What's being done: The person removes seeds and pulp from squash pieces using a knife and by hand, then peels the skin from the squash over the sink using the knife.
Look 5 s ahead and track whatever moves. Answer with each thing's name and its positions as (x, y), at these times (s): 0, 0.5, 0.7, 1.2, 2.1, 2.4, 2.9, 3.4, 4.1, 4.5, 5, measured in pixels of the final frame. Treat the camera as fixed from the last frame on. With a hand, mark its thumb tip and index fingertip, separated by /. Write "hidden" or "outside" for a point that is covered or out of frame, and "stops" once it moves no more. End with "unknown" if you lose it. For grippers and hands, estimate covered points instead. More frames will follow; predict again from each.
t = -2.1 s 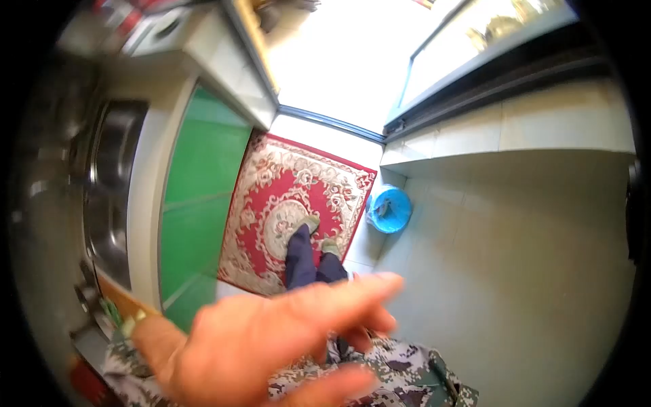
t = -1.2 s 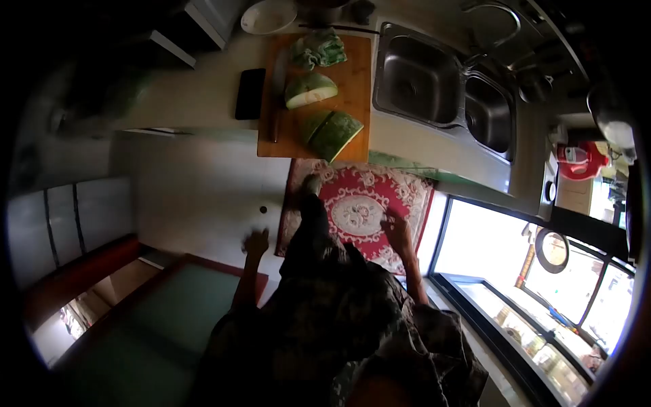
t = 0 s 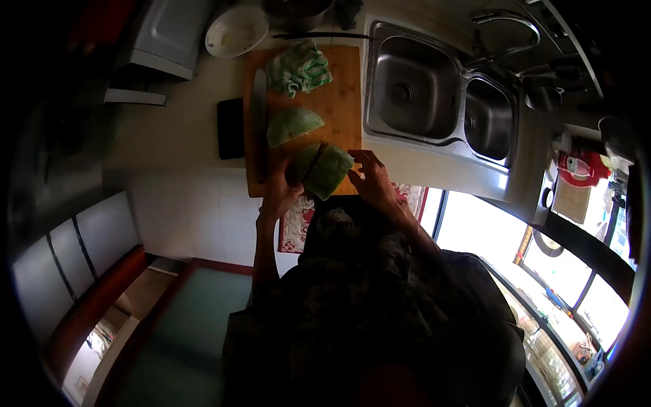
green squash slice: (303, 163) (295, 162) (329, 169) (470, 171) (502, 170) (495, 168) (496, 165) (480, 147) (473, 134) (484, 133) (485, 124)
large kitchen knife with wooden handle: (258, 110) (258, 110) (258, 110) (241, 116) (426, 84) (433, 78) (444, 80) (424, 71) (411, 53) (419, 116) (430, 139)
left hand: (301, 181)/(296, 158) (299, 181)/(288, 166) (327, 210)/(315, 184) (266, 154)/(253, 158) (489, 168)/(481, 168) (492, 167)/(483, 169) (493, 165)/(485, 170) (477, 149)/(469, 157) (473, 131)/(462, 134) (453, 166)/(445, 163) (448, 177)/(442, 173)
right hand: (350, 173)/(351, 153) (314, 183)/(315, 167) (340, 185)/(328, 165) (488, 176)/(457, 156) (501, 183)/(501, 154) (494, 175)/(491, 152) (494, 167)/(487, 156) (477, 147)/(473, 144) (480, 125)/(461, 123) (492, 122)/(473, 117) (495, 120)/(475, 113)

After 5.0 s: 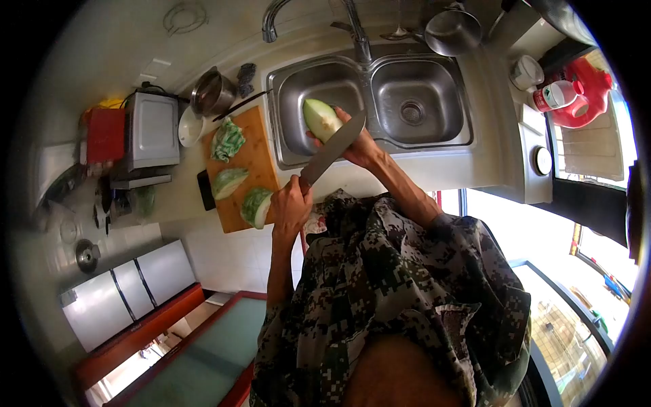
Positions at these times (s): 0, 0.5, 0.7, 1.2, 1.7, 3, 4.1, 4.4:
green squash slice: (323, 121) (325, 117) (324, 125) (326, 123) (336, 125) (340, 137) (340, 126) (336, 129)
large kitchen knife with wooden handle: (331, 153) (330, 146) (328, 149) (328, 145) (295, 128) (320, 112) (347, 149) (347, 150)
left hand: (308, 186)/(299, 185) (318, 184)/(309, 183) (310, 180)/(302, 178) (308, 177)/(300, 174) (308, 166)/(303, 174) (315, 159)/(303, 158) (335, 189)/(327, 188) (332, 188)/(324, 187)
right hand: (339, 107)/(314, 116) (340, 109)/(324, 115) (339, 114)/(325, 121) (339, 115)/(329, 119) (347, 115)/(330, 117) (356, 122)/(330, 127) (363, 116)/(345, 117) (360, 118)/(343, 119)

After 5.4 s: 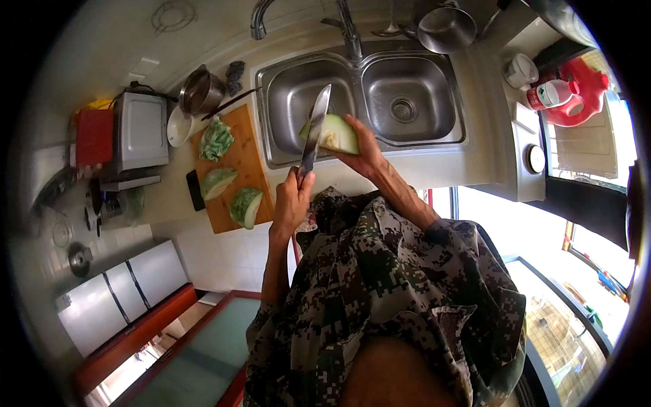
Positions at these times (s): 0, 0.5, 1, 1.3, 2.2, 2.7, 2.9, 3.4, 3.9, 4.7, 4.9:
green squash slice: (334, 134) (332, 136) (332, 142) (333, 143) (332, 140) (331, 141) (329, 137) (327, 136) (323, 130) (314, 137) (311, 131)
large kitchen knife with wooden handle: (314, 132) (311, 138) (312, 143) (314, 146) (315, 138) (312, 142) (309, 138) (313, 137) (281, 129) (277, 133) (330, 145)
left hand: (310, 173)/(307, 179) (309, 181)/(303, 188) (314, 182)/(310, 190) (318, 185)/(316, 193) (321, 174)/(322, 185) (322, 177)/(324, 188) (323, 170)/(325, 184) (325, 159)/(331, 172) (295, 146)/(304, 158) (295, 152)/(287, 158) (300, 168)/(295, 165)
right hand: (347, 116)/(329, 119) (345, 117)/(329, 120) (342, 122)/(327, 127) (339, 125)/(324, 131) (341, 120)/(325, 125) (334, 124)/(322, 129) (335, 120)/(323, 126) (337, 117)/(325, 126) (332, 114)/(319, 118) (316, 136)/(306, 141) (321, 132)/(310, 135)

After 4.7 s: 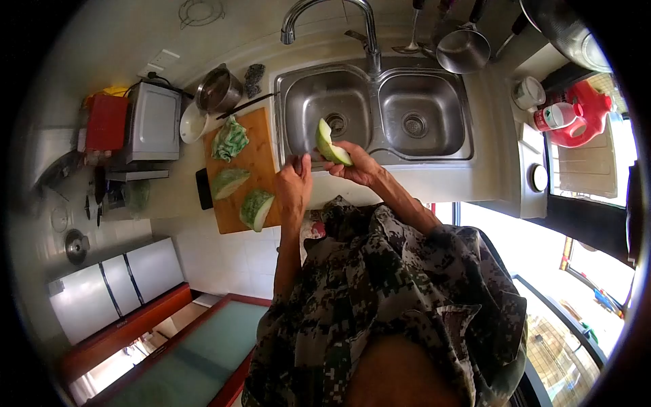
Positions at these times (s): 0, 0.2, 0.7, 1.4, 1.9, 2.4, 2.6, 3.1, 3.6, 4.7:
green squash slice: (330, 144) (327, 139) (332, 133) (339, 142) (346, 137) (343, 140) (344, 138) (348, 153) (356, 148) (361, 151)
large kitchen knife with wooden handle: (295, 137) (345, 154) (347, 152) (298, 125) (350, 149) (356, 162) (348, 157) (329, 144) (358, 158) (325, 142)
left hand: (310, 158)/(302, 163) (314, 174)/(310, 170) (317, 168)/(312, 163) (290, 158)/(285, 157) (320, 171)/(315, 163) (320, 172)/(316, 167) (316, 172)/(312, 163) (306, 169)/(300, 168) (329, 174)/(324, 169) (317, 170)/(313, 170)
right hand: (332, 144)/(321, 149) (337, 140)/(326, 143) (341, 139)/(335, 140) (344, 143)/(333, 148) (355, 132)/(335, 133) (342, 165)/(334, 151) (342, 171)/(336, 164) (344, 180)/(336, 168) (349, 174)/(346, 170) (355, 175)/(349, 166)

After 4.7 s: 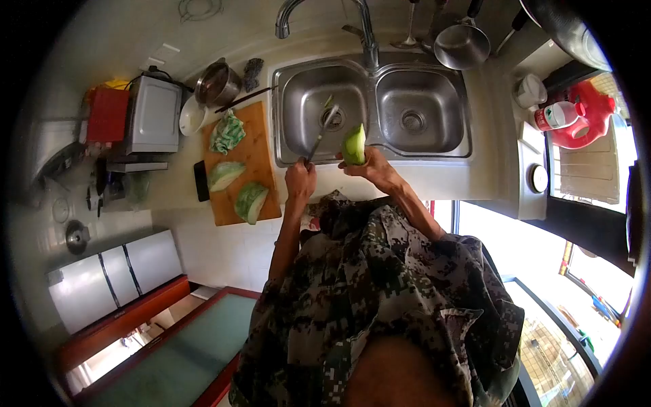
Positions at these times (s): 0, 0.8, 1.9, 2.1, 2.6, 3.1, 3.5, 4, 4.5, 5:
green squash slice: (354, 146) (350, 142) (348, 150) (349, 150) (352, 155) (351, 155) (353, 148) (336, 149) (320, 141) (334, 136)
large kitchen knife with wooden handle: (320, 136) (355, 142) (359, 150) (358, 144) (346, 150) (356, 150) (302, 125) (295, 123) (303, 98) (358, 156)
left hand: (312, 164)/(307, 164) (327, 164)/(323, 161) (328, 166)/(324, 163) (329, 165)/(325, 161) (317, 171)/(312, 170) (323, 175)/(318, 171) (321, 152)/(328, 160) (316, 145)/(326, 141) (315, 130)/(312, 119) (318, 165)/(312, 164)
right hand: (347, 169)/(342, 160) (343, 158)/(339, 158) (342, 169)/(338, 165) (342, 168)/(340, 166) (344, 169)/(342, 164) (343, 170)/(343, 160) (335, 162)/(337, 145) (333, 164)/(327, 132) (323, 125)/(316, 145) (324, 143)/(324, 138)

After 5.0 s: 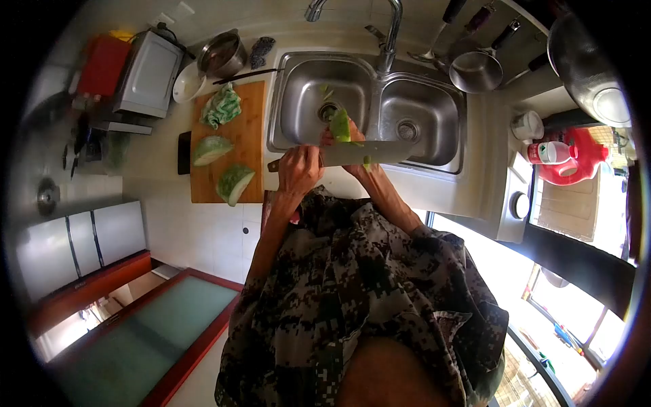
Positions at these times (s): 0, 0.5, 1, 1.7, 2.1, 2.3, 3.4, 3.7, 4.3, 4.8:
green squash slice: (341, 128) (339, 132) (340, 143) (352, 146) (353, 137) (351, 137) (349, 138) (351, 129) (346, 129) (347, 139)
large kitchen knife with wooden handle: (361, 153) (358, 153) (346, 143) (327, 133) (365, 162) (359, 158) (324, 123) (359, 146) (352, 143) (310, 113)
left hand: (319, 155)/(314, 152) (317, 152)/(312, 151) (312, 154)/(306, 150) (309, 150)/(302, 144) (324, 161)/(321, 157) (322, 162)/(318, 155) (306, 146)/(297, 143) (322, 157)/(315, 150) (318, 154)/(309, 150) (298, 139)/(289, 141)
right hand: (329, 133)/(329, 129) (336, 133)/(333, 127) (344, 126)/(333, 133) (356, 121)/(340, 129) (368, 119)/(341, 125) (365, 119)/(341, 126) (365, 119)/(342, 120) stops

